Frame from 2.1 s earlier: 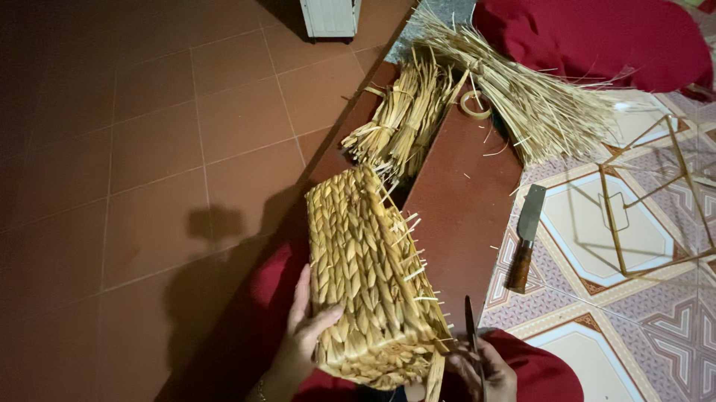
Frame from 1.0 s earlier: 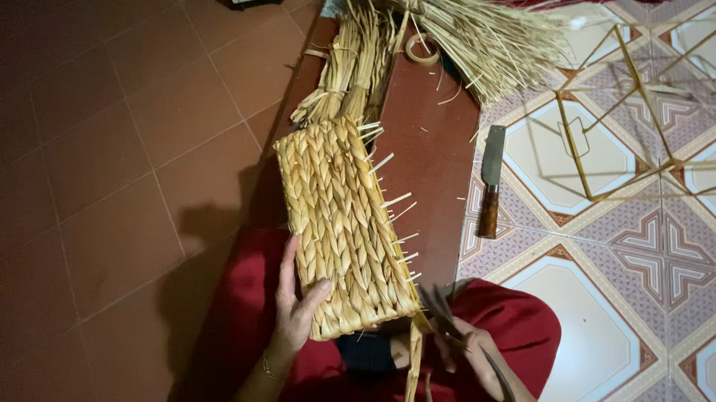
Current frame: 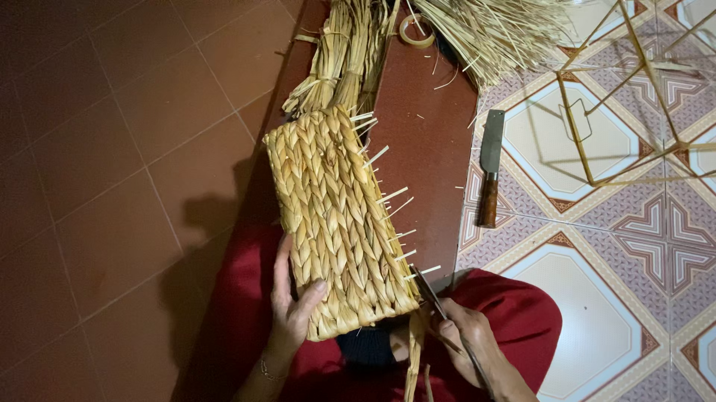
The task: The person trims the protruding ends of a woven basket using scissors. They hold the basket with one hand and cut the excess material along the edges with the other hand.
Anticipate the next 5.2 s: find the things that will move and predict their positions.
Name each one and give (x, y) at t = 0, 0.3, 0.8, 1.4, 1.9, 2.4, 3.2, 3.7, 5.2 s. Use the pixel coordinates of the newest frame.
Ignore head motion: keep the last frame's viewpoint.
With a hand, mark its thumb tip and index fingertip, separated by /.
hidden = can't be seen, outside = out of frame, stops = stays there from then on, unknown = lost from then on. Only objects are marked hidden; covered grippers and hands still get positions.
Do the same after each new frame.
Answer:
dark metal scissors: (442, 313) (442, 316) (444, 314) (440, 301) (439, 299) (444, 292) (442, 294) (435, 283) (431, 263)
left hand: (320, 284)/(292, 236) (321, 285)/(293, 236) (322, 287)/(294, 237) (326, 289)/(294, 237) (327, 289)/(296, 239) (327, 291)/(296, 241) (329, 292)/(296, 240) (326, 291)/(293, 240) (333, 296)/(298, 242)
right hand: (443, 318)/(434, 316) (438, 320)/(432, 315) (438, 316)/(436, 317) (425, 306)/(438, 289) (428, 299)/(440, 297) (435, 300)/(443, 292) (436, 297)/(437, 285) (423, 283)/(432, 278) (425, 265)/(429, 271)

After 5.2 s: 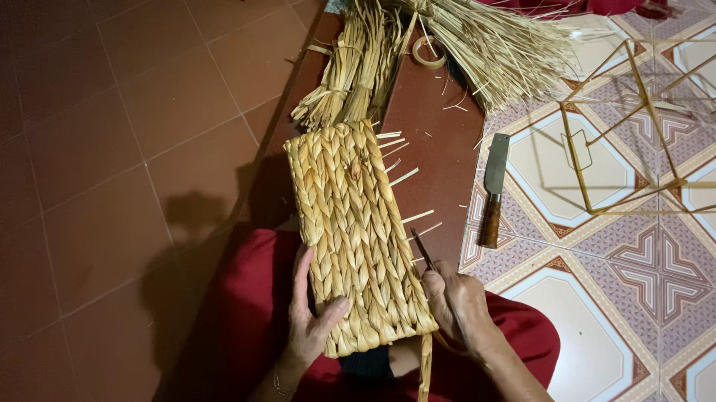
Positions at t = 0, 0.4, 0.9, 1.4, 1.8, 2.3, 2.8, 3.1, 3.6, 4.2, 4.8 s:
dark metal scissors: (436, 275) (439, 269) (433, 255) (439, 239) (426, 221) (424, 219) (426, 222) (425, 219) (427, 213) (419, 203) (423, 204)
right hand: (432, 275)/(434, 282) (436, 268)/(431, 274) (434, 255)/(427, 271) (439, 236)/(427, 246) (422, 218)/(416, 224) (417, 216)/(417, 224) (423, 220)/(418, 236) (424, 216)/(420, 234) (425, 214)/(421, 224) (410, 201)/(419, 199) (416, 202)/(421, 208)

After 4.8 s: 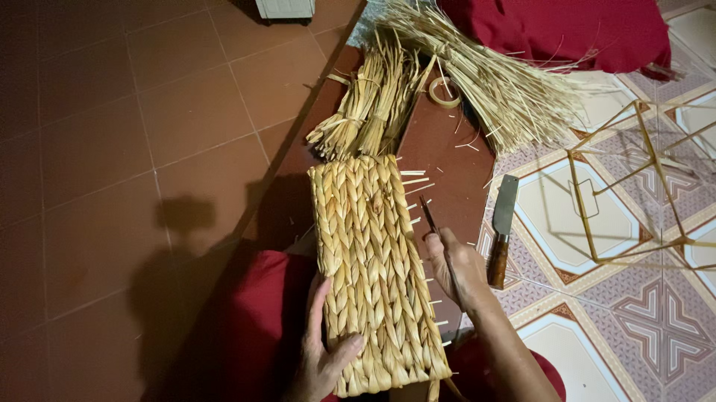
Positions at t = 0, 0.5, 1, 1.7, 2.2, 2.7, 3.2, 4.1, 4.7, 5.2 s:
woven basket: (375, 276) (376, 277) (376, 278) (376, 279) (376, 280) (377, 282) (378, 281) (379, 283) (337, 271) (354, 242)
dark metal scissors: (437, 238) (434, 229) (434, 228) (430, 226) (433, 222) (430, 219) (427, 213) (433, 213) (447, 290) (454, 282)
left hand: (353, 338)/(327, 280) (355, 342)/(329, 281) (354, 341)/(329, 282) (354, 349)/(330, 286) (352, 350)/(327, 288) (353, 352)/(327, 288) (353, 355)/(327, 289) (354, 355)/(328, 287) (277, 310)/(268, 262) (277, 302)/(277, 246)
right hand: (432, 236)/(434, 241) (427, 223)/(432, 229) (430, 223)/(429, 238) (426, 216)/(429, 230) (429, 212)/(425, 226) (429, 211)/(419, 221) (423, 203)/(419, 225) (440, 198)/(423, 230) (431, 278)/(436, 282) (436, 277)/(434, 274)

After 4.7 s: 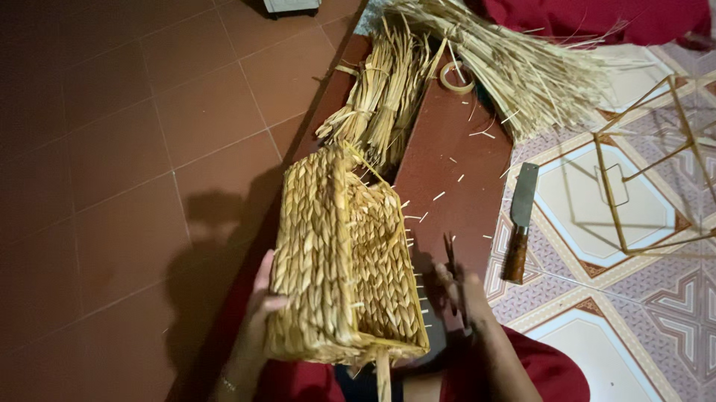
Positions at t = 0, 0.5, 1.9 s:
woven basket: (341, 262) (357, 233) (429, 256)
dark metal scissors: (456, 279) (462, 270) (493, 397)
left hand: (282, 302)/(274, 255) (281, 294)/(281, 239) (385, 353)/(382, 353)
right hand: (439, 267)/(445, 271) (443, 266)/(442, 263) outside/(474, 363)

